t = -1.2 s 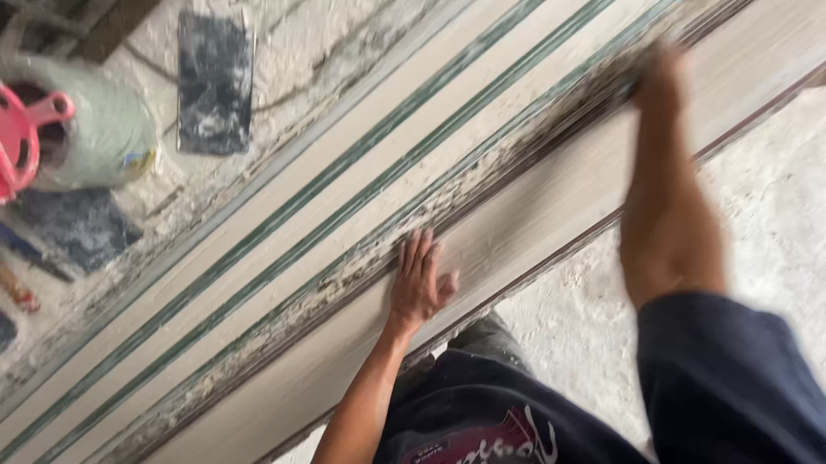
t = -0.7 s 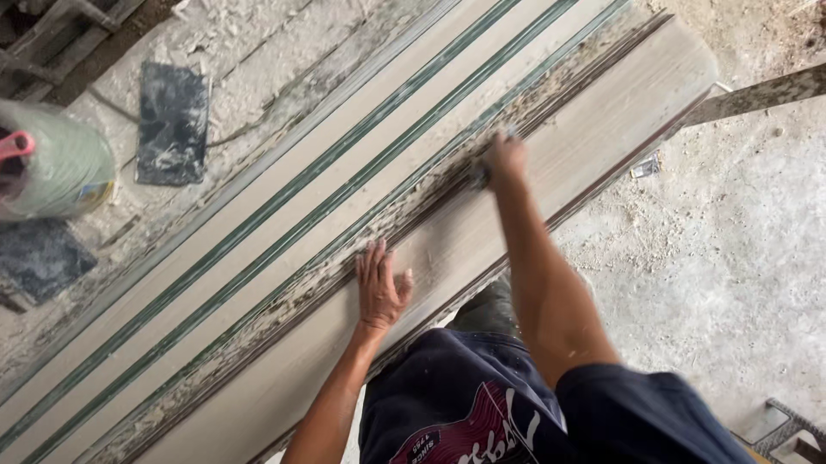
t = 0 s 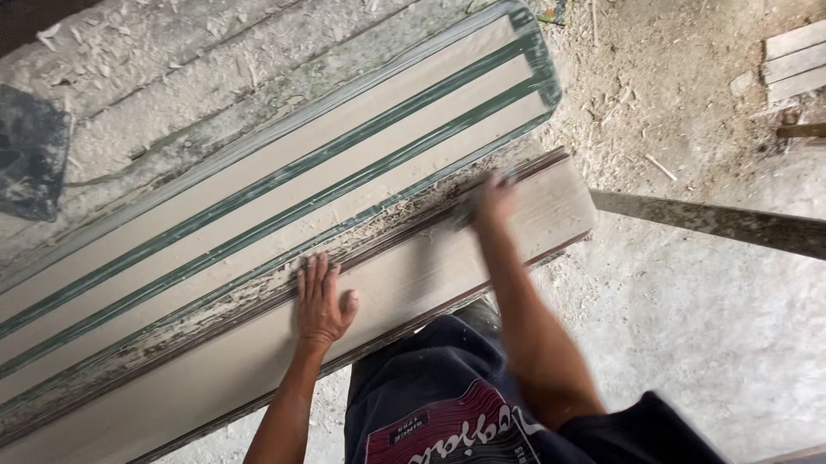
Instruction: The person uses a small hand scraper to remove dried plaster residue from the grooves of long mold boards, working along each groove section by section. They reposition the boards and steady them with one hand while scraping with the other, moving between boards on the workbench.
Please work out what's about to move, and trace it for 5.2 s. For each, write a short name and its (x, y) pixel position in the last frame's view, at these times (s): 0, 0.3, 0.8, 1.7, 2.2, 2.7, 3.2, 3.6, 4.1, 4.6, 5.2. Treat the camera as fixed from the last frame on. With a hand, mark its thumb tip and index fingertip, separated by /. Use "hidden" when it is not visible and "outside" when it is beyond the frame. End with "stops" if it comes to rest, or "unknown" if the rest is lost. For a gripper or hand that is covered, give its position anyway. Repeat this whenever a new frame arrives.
small hand scraper: (484, 196) (666, 110) (598, 147) (364, 194) (456, 153) (458, 138) (182, 284) (286, 217) (43, 334) (64, 306) outside
left hand: (356, 290)/(336, 262) (354, 281)/(332, 256) (342, 275)/(323, 258) (271, 311)/(218, 351) (285, 297)/(216, 333) (298, 293)/(226, 328) (292, 286)/(219, 321) (288, 278)/(226, 308) (230, 395)/(244, 325) outside outside
right hand: (500, 146)/(517, 155) (648, 92)/(643, 89) (591, 147)/(568, 131) (363, 213)/(320, 220) (437, 160)/(425, 151) (444, 158)/(437, 146) (170, 305)/(175, 290) (278, 234)/(278, 223) (36, 360)/(48, 329) (60, 323)/(68, 301) outside

